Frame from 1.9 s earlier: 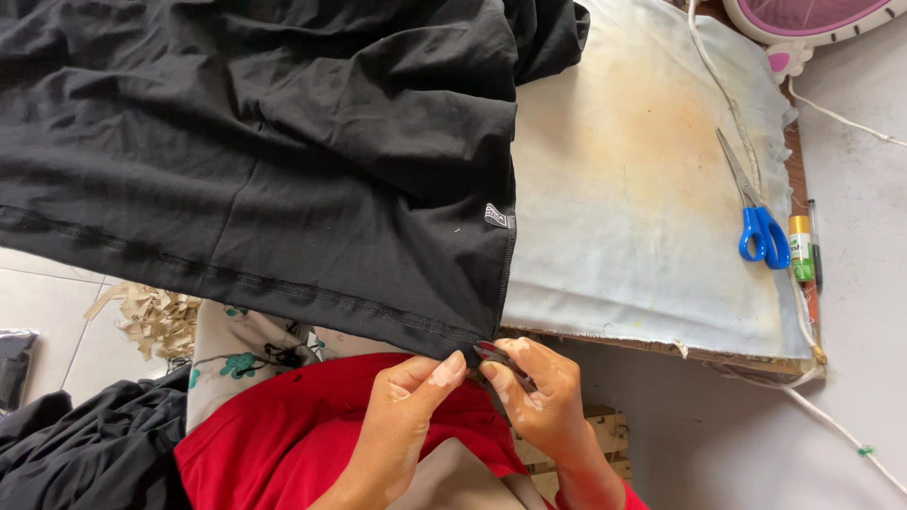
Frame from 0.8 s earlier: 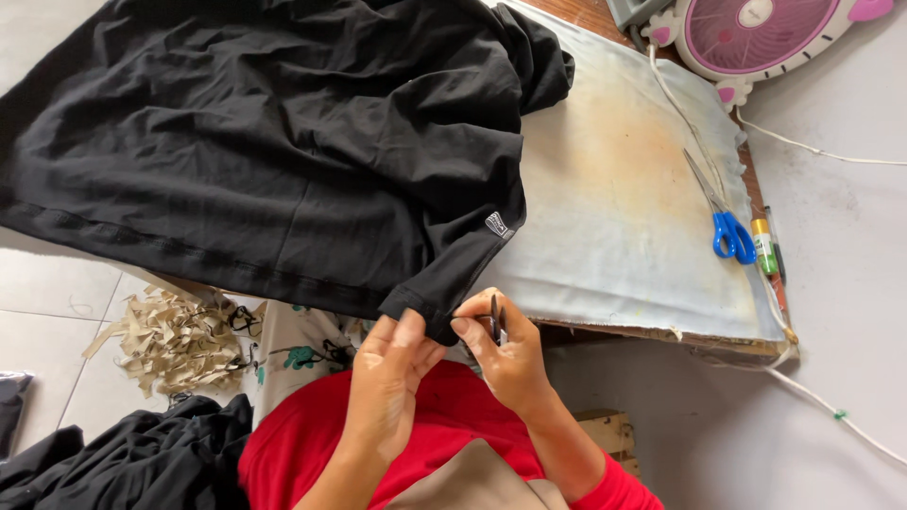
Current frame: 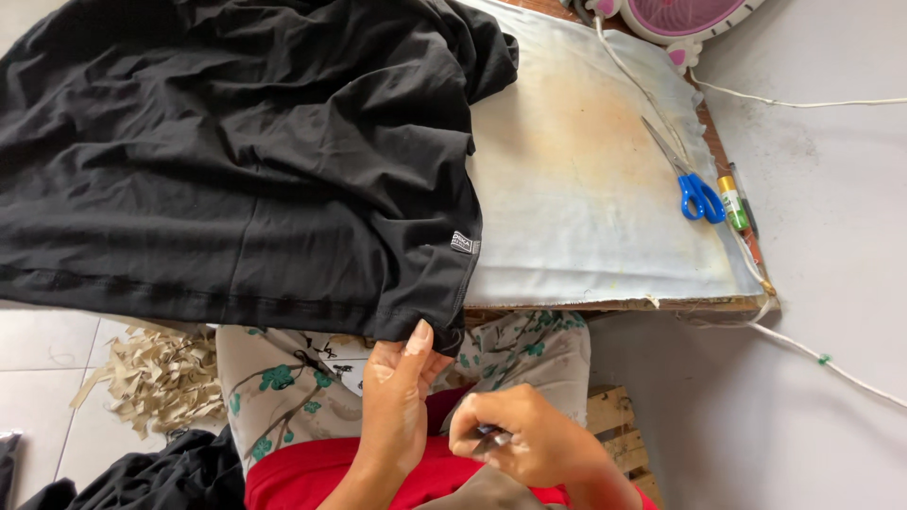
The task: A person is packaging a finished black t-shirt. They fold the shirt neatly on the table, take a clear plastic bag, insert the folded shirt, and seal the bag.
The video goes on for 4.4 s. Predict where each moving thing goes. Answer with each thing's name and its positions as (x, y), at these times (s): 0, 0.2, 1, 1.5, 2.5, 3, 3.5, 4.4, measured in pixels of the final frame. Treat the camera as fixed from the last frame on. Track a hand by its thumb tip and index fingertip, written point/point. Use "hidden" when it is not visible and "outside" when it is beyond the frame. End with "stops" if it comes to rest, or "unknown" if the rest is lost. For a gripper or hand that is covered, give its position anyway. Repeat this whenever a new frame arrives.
black t-shirt: (255, 163) (259, 164) (267, 167) (287, 166) (295, 175) (279, 198) (278, 195) (268, 190)
small thread snips: (490, 435) (520, 365) (509, 342) (502, 331) (520, 322) (503, 317) (502, 335) (514, 296)
left hand: (426, 333)/(430, 320) (426, 335)/(431, 337) (444, 342)/(456, 351) (445, 345)/(451, 332) (402, 243)/(386, 222) (415, 332)/(461, 342) (374, 341)/(423, 319) (401, 366)/(414, 331)
right hand: (465, 439)/(466, 444) (499, 377)/(489, 366) (491, 350)/(492, 343) (489, 337)/(489, 340) (491, 328)/(508, 352) (473, 336)/(486, 349) (475, 353)/(484, 356) (485, 314)/(484, 328)

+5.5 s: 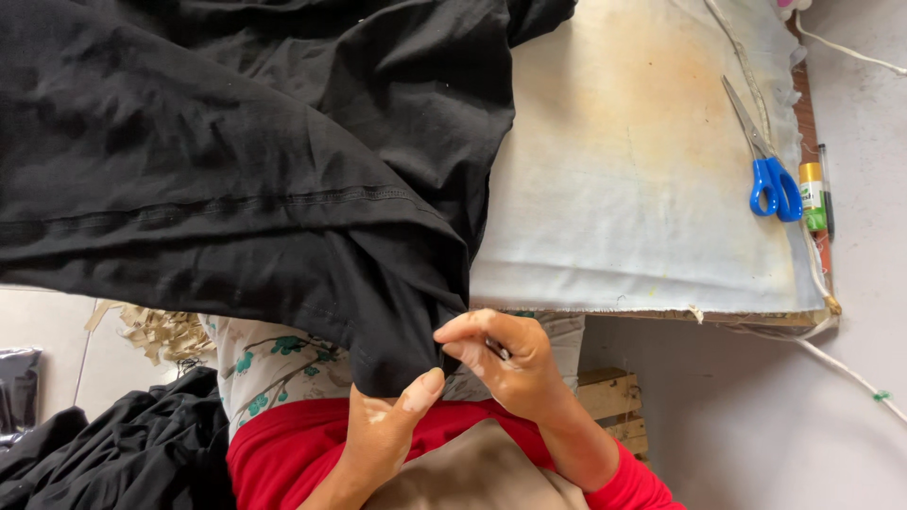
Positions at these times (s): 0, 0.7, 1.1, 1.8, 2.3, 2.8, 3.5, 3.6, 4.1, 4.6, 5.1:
black t-shirt: (255, 156) (262, 151) (275, 145) (250, 110) (253, 110) (256, 117) (250, 119) (245, 121) (279, 103) (411, 98) (401, 128)
small thread snips: (495, 347) (585, 379) (529, 415) (542, 356) (516, 355) (503, 355) (555, 460) (559, 452) (565, 323) (505, 325) (437, 328)
left hand: (439, 383)/(436, 345) (429, 367)/(422, 329) (428, 359)/(462, 333) (435, 358)/(423, 329) (414, 340)/(424, 303) (428, 349)/(432, 307) (433, 349)/(439, 307) (434, 347)/(444, 307) (394, 313)/(402, 289) (274, 305)/(250, 295) (273, 336)/(250, 325)
right hand: (451, 350)/(446, 346) (543, 403)/(550, 425) (483, 401)/(495, 379) (498, 368)/(480, 381) (503, 377)/(492, 362) (483, 366)/(491, 348) (514, 459)/(505, 480) (541, 477)/(515, 494) (526, 330)/(533, 330) (710, 243)/(727, 273) (402, 343)/(395, 312)

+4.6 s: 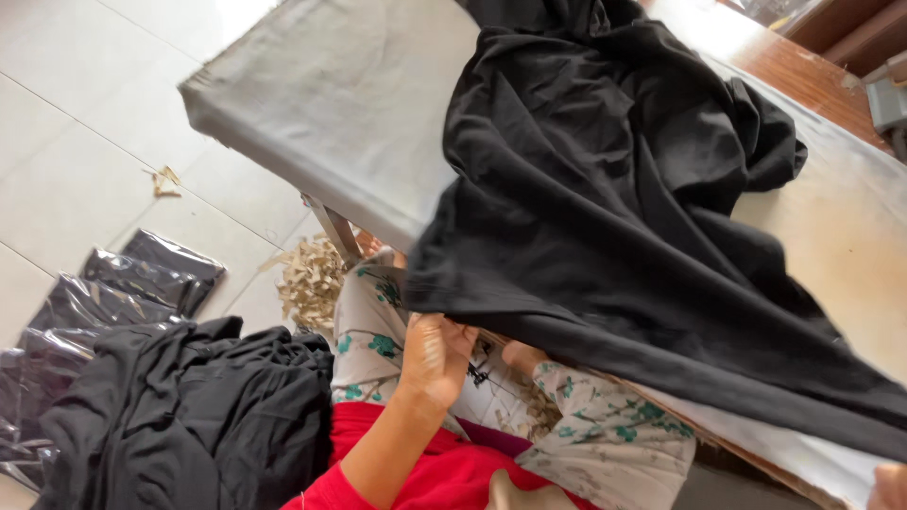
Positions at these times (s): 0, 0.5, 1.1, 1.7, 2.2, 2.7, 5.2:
black t-shirt: (616, 198) (619, 216) (628, 214) (625, 211) (510, 219) (696, 45) (550, 106)
small thread snips: (648, 406) (592, 377) (602, 289) (558, 336) (791, 418) outside (794, 313)
blue-handled scissors: outside outside outside outside outside outside (888, 351)
left hand: (459, 304)/(446, 288) (449, 325)/(436, 310) (478, 320)/(486, 315) (456, 293)/(453, 287) unknown
right hand: (876, 446)/(890, 490) (554, 377)/(563, 348) (571, 292)/(566, 294) (554, 342)/(559, 311) (762, 427)/(749, 402) outside (878, 400)/(848, 383)

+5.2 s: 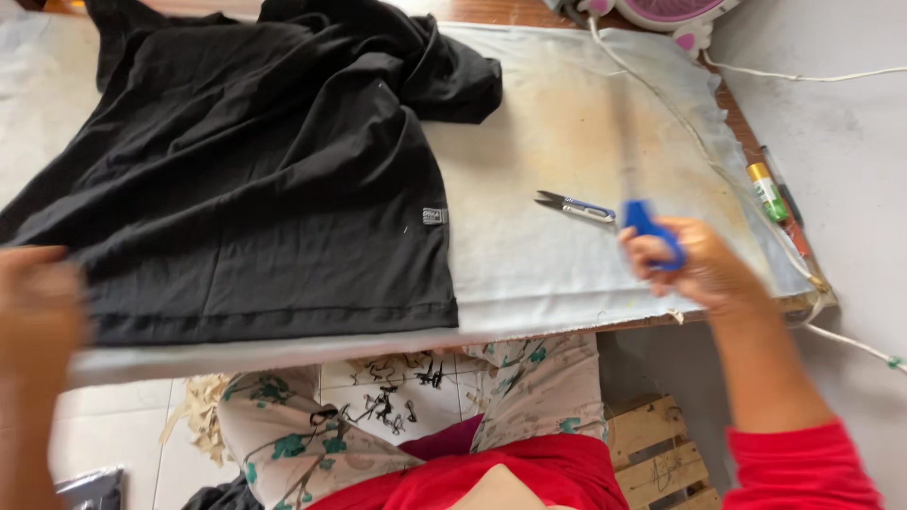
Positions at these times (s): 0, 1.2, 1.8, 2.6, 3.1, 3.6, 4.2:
black t-shirt: (262, 177) (240, 205) (238, 224) (238, 241) stops
blue-handled scissors: (636, 205) (429, 254) (465, 302) (502, 374) (497, 366) stops
left hand: (123, 284)/(144, 268) (386, 317)/(397, 321) (342, 360)/(357, 351) (414, 390)/(412, 356) (418, 396)/(410, 352) (412, 395)/(404, 348) (411, 397)/(400, 351)
right hand: (638, 253)/(622, 249) (428, 313)/(444, 295) (460, 364)/(469, 348) (563, 401)/(550, 383) (540, 405)/(563, 368) (550, 394)/(578, 385) (543, 396)/(574, 381)

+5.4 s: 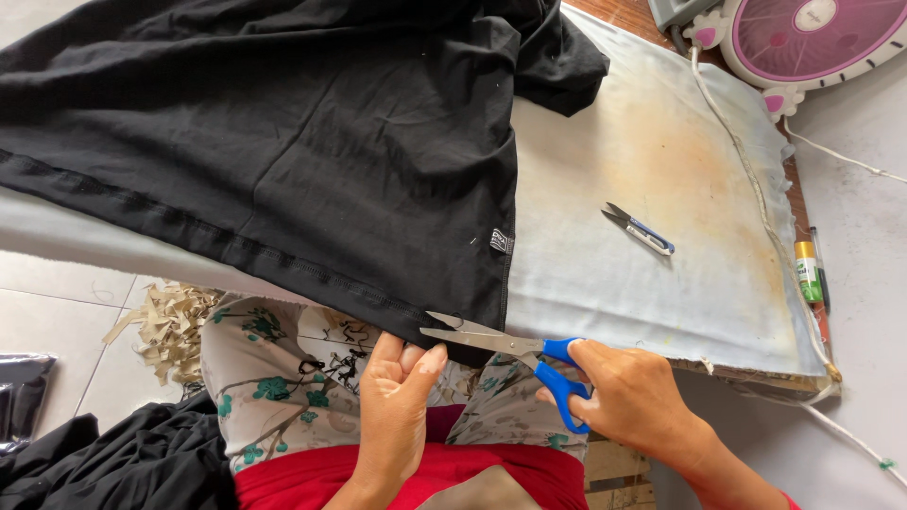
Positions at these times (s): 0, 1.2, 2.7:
black t-shirt: (312, 149) (303, 132) (291, 124)
blue-handled scissors: (527, 350) (509, 329) (491, 302)
left hand: (443, 358)/(429, 309) (420, 343)/(412, 305) (382, 323)/(381, 305)
right hand: (544, 395)/(587, 379) (524, 389)/(566, 358) (521, 346)/(546, 334)

